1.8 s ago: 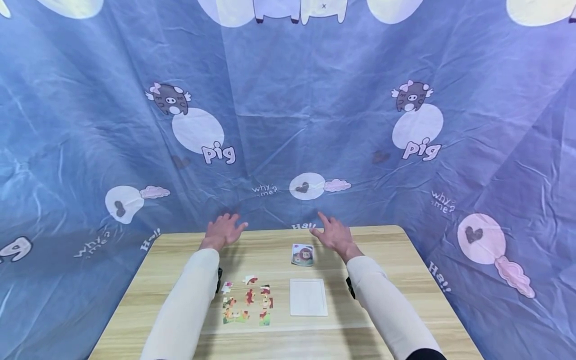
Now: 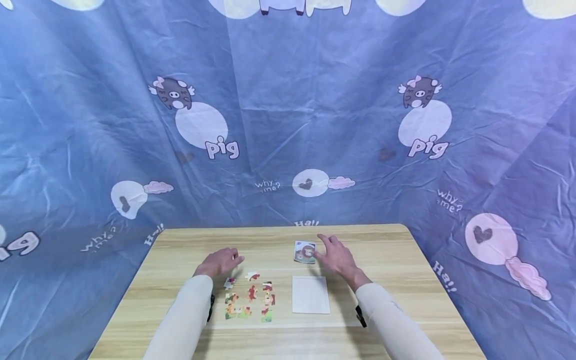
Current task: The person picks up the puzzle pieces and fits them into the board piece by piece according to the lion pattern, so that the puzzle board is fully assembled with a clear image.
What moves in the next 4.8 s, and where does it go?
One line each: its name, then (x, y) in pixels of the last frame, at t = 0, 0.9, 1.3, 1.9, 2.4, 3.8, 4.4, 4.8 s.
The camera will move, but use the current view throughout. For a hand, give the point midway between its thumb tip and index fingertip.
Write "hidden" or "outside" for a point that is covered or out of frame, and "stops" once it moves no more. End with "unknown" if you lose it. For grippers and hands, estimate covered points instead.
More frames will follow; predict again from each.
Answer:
white puzzle piece with pink logo: (229, 283) (229, 283) (229, 283) (228, 278) (227, 276) (263, 270) (287, 276) (298, 280)
left hand: (243, 263) (235, 286) (233, 287) (231, 283) (232, 282) (267, 273) (291, 281) (302, 283)
right hand: (321, 245) (322, 264) (325, 274) (323, 284) (324, 290) (329, 298) stops

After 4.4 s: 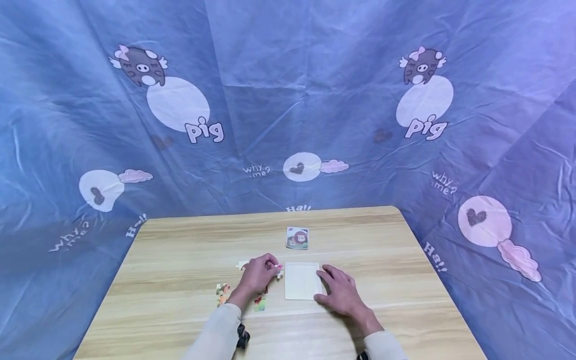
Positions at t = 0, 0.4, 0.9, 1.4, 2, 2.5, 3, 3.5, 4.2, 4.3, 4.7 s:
white puzzle piece with pink logo: (279, 267) (291, 270) (293, 268) stops
left hand: (284, 271) (295, 272) (296, 270) (298, 271) (298, 272) (301, 271) (300, 272) (287, 268) (269, 266) (266, 265) (253, 265)

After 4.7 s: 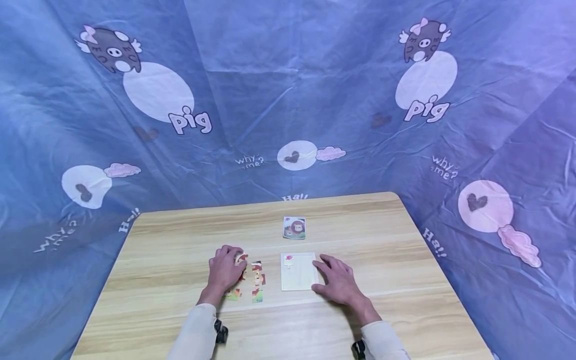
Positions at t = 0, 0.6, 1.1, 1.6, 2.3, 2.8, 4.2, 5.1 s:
white puzzle piece with red-brown mane patch: (242, 257) (242, 257) (241, 258) (245, 257) (258, 252) (268, 253) (294, 260) (296, 259)
left hand: (248, 258) (243, 259) (243, 260) (245, 259) (259, 253) (270, 253) (295, 260) (297, 260)

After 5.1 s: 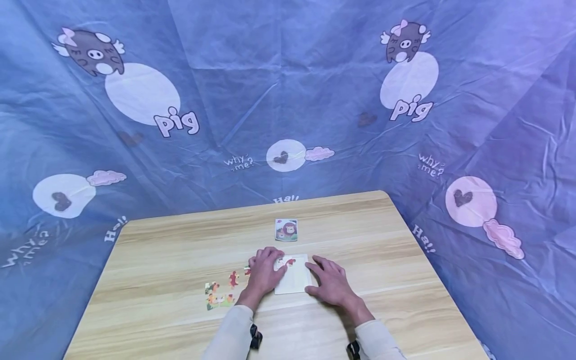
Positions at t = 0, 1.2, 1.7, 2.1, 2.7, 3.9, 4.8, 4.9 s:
left hand: (290, 263) (295, 264) (285, 266) (273, 266) (263, 268) (255, 273) (253, 271) (252, 269)

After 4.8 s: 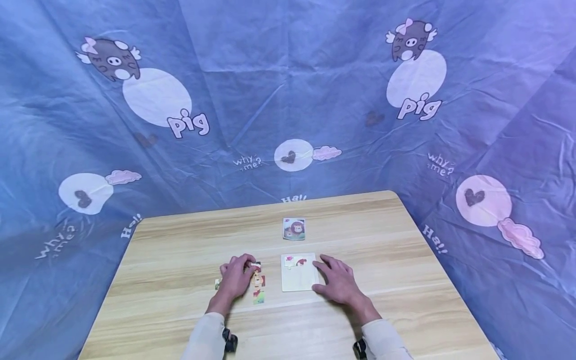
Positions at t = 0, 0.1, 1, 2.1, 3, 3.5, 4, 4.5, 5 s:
puzzle piece with dark green corner and mane: (256, 266) (255, 265) (276, 261) (304, 261) (310, 260) stops
left hand: (260, 267) (259, 265) (281, 261) (308, 261) (313, 260) (310, 260) (314, 263) stops

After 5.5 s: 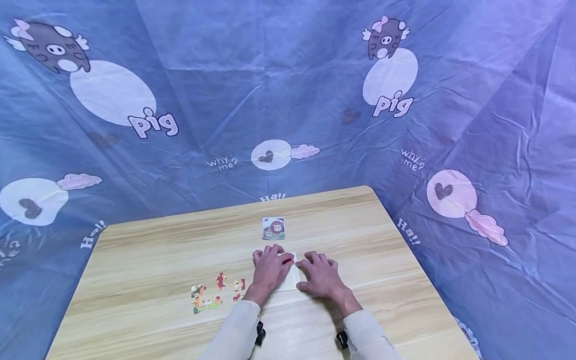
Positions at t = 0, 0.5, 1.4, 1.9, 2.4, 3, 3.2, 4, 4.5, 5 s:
green and orange puzzle piece: (198, 290) (198, 290) (198, 290) (198, 290) (198, 290) (198, 290) (198, 290) (195, 290) (199, 285) (222, 279)
left hand: (298, 261) (297, 263) (267, 268) (246, 273) (227, 284) (208, 289) (202, 290) (193, 293) (196, 287) (221, 281)

